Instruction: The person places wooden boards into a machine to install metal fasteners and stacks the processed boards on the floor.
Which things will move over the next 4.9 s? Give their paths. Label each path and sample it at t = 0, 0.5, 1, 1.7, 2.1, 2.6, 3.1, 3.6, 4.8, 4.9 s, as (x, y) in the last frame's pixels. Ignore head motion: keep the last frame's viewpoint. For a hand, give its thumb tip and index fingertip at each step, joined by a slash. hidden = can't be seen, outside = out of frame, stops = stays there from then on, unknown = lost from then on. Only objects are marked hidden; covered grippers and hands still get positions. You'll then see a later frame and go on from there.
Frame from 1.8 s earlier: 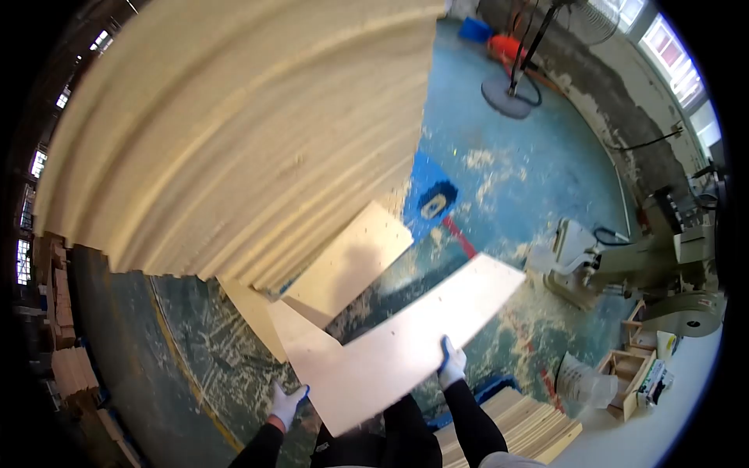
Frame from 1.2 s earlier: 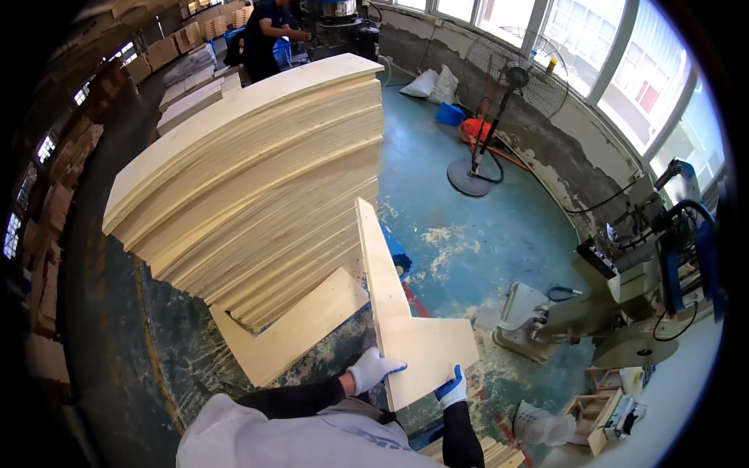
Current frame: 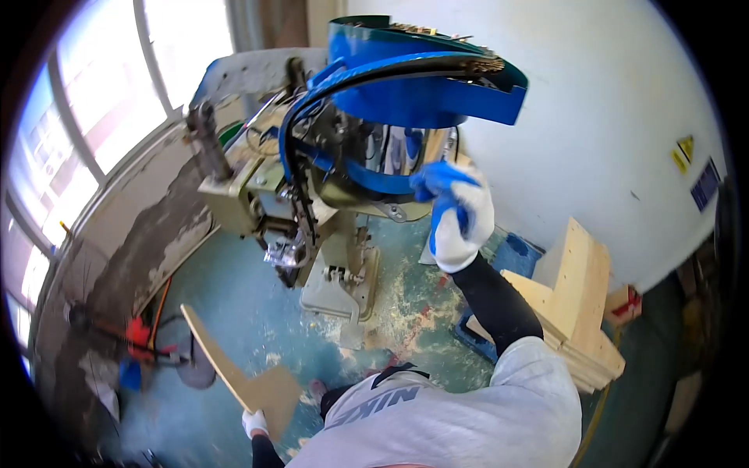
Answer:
L-shaped plywood board: (260, 392) (234, 364) (203, 304) (198, 258) (199, 252) (198, 251) (198, 257) (209, 282) (333, 370) (342, 378)
left hand: (259, 409)/(254, 405) (223, 364)/(221, 363) (195, 315)/(194, 317) (188, 261)/(189, 262) (188, 257)/(190, 259) (188, 258)/(189, 260) (191, 259)/(191, 261) (206, 284)/(209, 281) (291, 368)/(303, 366) (295, 371)/(311, 371)
right hand: (440, 199)/(441, 179) (301, 290)/(299, 277) (245, 307)/(243, 305) (254, 144)/(254, 149) (289, 106)/(279, 115) (299, 105)/(291, 112) (254, 152)/(248, 160) (236, 285)/(244, 289) (365, 415)/(372, 385) (374, 419)/(382, 393)

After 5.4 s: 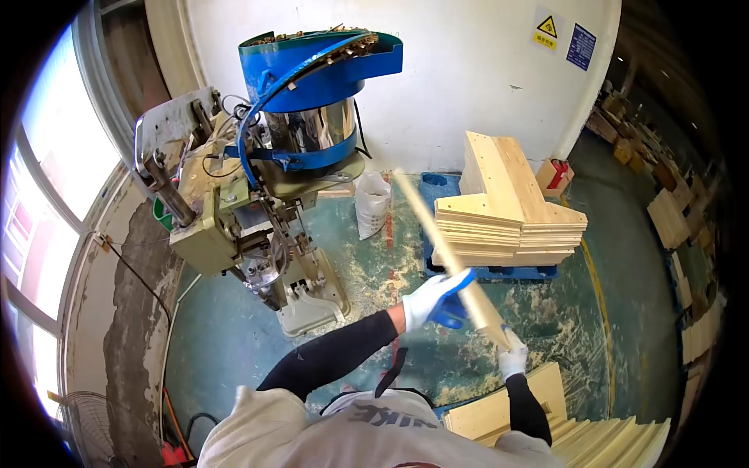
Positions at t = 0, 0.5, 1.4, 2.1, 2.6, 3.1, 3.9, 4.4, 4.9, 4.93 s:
L-shaped plywood board: (470, 298) (477, 277) (335, 313) (330, 299) (327, 301) (348, 296) (366, 293) (364, 292) (360, 277) (361, 277)
left hand: (469, 280)/(473, 290) (324, 339)/(305, 326) (226, 355)/(227, 349) (223, 334)/(219, 322) (220, 334)/(218, 324) (236, 319)/(235, 309) (241, 314)/(245, 312) (238, 314)/(244, 315) (240, 289)/(248, 292) (240, 288)/(247, 291)
right hand: (502, 341)/(503, 332) (507, 291)/(501, 285) (417, 305)/(407, 298) (412, 296)/(403, 290) (412, 300)/(403, 292) (436, 294)/(425, 287) (440, 292)/(428, 285) (437, 297)/(427, 291) (433, 280)/(423, 274) (433, 280)/(423, 274)

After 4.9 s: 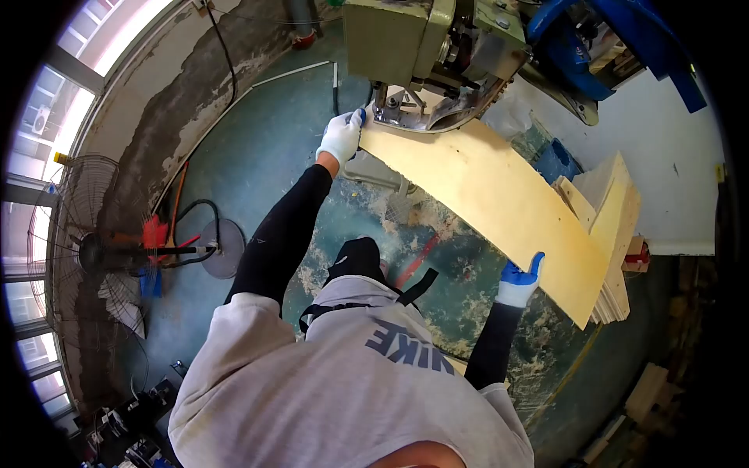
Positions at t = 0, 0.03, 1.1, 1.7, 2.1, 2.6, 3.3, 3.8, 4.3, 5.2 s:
L-shaped plywood board: (497, 197) (498, 197) (412, 215) (384, 167) (384, 163) (387, 170) (384, 167) (384, 167) (381, 164) (344, 146)
left hand: (361, 110)/(364, 118) (361, 110)/(364, 117) (240, 184)/(251, 180) (230, 120)/(239, 121) (244, 113)/(250, 113) (248, 104)/(255, 106) (241, 109)/(241, 103) (244, 110)/(243, 104) (240, 105)/(241, 98) (268, 136)/(280, 132)
right hand: (543, 256)/(537, 240) (542, 255)/(537, 240) (473, 265)/(467, 250) (441, 216)/(436, 203) (440, 206)/(436, 194) (456, 232)/(451, 218) (453, 234)/(450, 218) (454, 234)/(452, 218) (454, 236)/(450, 219) (377, 184)/(373, 172)

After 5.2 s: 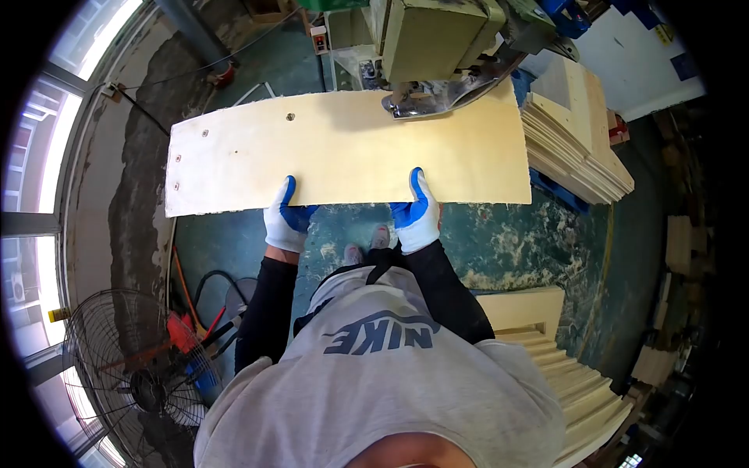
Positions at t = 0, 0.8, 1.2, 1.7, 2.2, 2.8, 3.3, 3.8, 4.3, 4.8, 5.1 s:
L-shaped plywood board: (374, 156) (402, 154) (366, 147) (328, 208) (306, 186) (302, 180) (292, 171) (275, 168) (226, 219) (226, 212) (223, 211)
left hand: (288, 180)/(296, 170) (276, 155)/(285, 145) (276, 148)/(279, 138) (246, 228)/(251, 210) (226, 202)/(229, 191) (225, 191)/(227, 179) (317, 213)/(298, 193) (284, 209)/(266, 191) (214, 266)/(206, 245) (213, 258)/(204, 240) (210, 254)/(201, 235)
right hand: (421, 178)/(411, 168) (525, 168)/(520, 160) (512, 162)/(509, 154) (446, 208)/(443, 198) (416, 173)/(412, 163) (400, 179)/(399, 170) (395, 179)/(391, 169) (379, 183)/(374, 178) (365, 153)/(362, 154) (362, 150)/(359, 152) (362, 151)/(358, 148)

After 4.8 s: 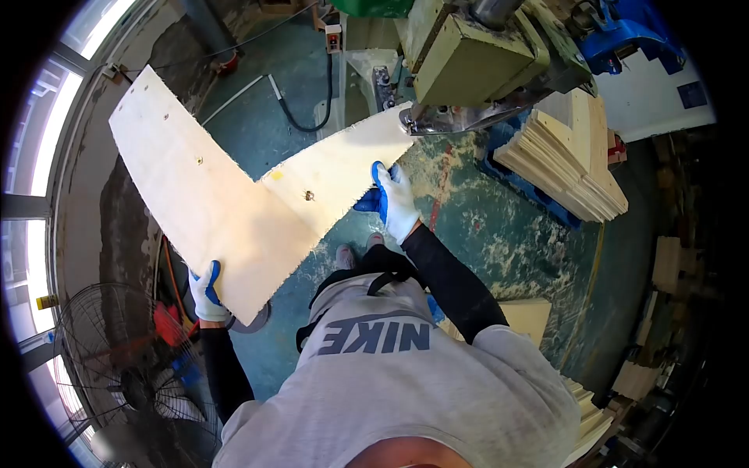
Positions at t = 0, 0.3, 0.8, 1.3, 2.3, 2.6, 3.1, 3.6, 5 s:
L-shaped plywood board: (232, 216) (235, 214) (231, 227) (406, 247) (629, 179) (624, 176) (614, 144) (606, 140) hidden
L-shaped plywood board: (522, 317) (522, 317) (522, 317) (522, 317) (522, 317) hidden hidden hidden (499, 322)
left hand: (214, 263)/(204, 242) (211, 257)/(202, 236) (209, 268)/(202, 245) (309, 267)/(321, 265) (608, 198)/(606, 189) (599, 169)/(595, 165) (601, 163)/(595, 160) (580, 132)/(572, 117) (508, 329)/(503, 338)
right hand: (377, 163)/(373, 164) (377, 163)/(371, 159) (375, 172)/(368, 166) (472, 216)/(465, 215) (616, 195)/(615, 194) (624, 190)/(626, 188) (611, 156)/(613, 156) (602, 154)/(606, 156) (526, 283)/(523, 282)

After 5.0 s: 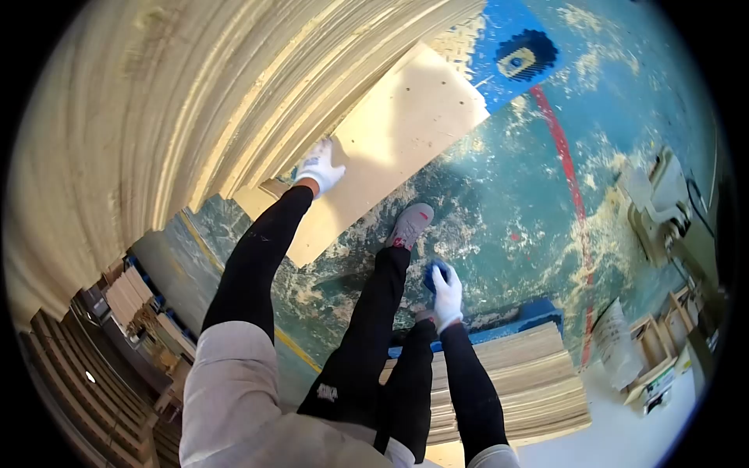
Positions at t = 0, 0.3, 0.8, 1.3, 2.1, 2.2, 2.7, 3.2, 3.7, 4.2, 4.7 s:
L-shaped plywood board: (374, 152) (394, 187) (415, 230) (601, 390) hidden hidden hidden hidden hidden hidden hidden
left hand: (343, 161)/(328, 139) (365, 200)/(350, 175) (365, 328)/(337, 288) (548, 433)/(584, 414) unknown
right hand: (435, 268)/(435, 261) (410, 207)/(417, 206) (492, 237)/(482, 240) (655, 385)/(646, 376) (666, 423)/(672, 405) (670, 406)/(674, 393) unknown

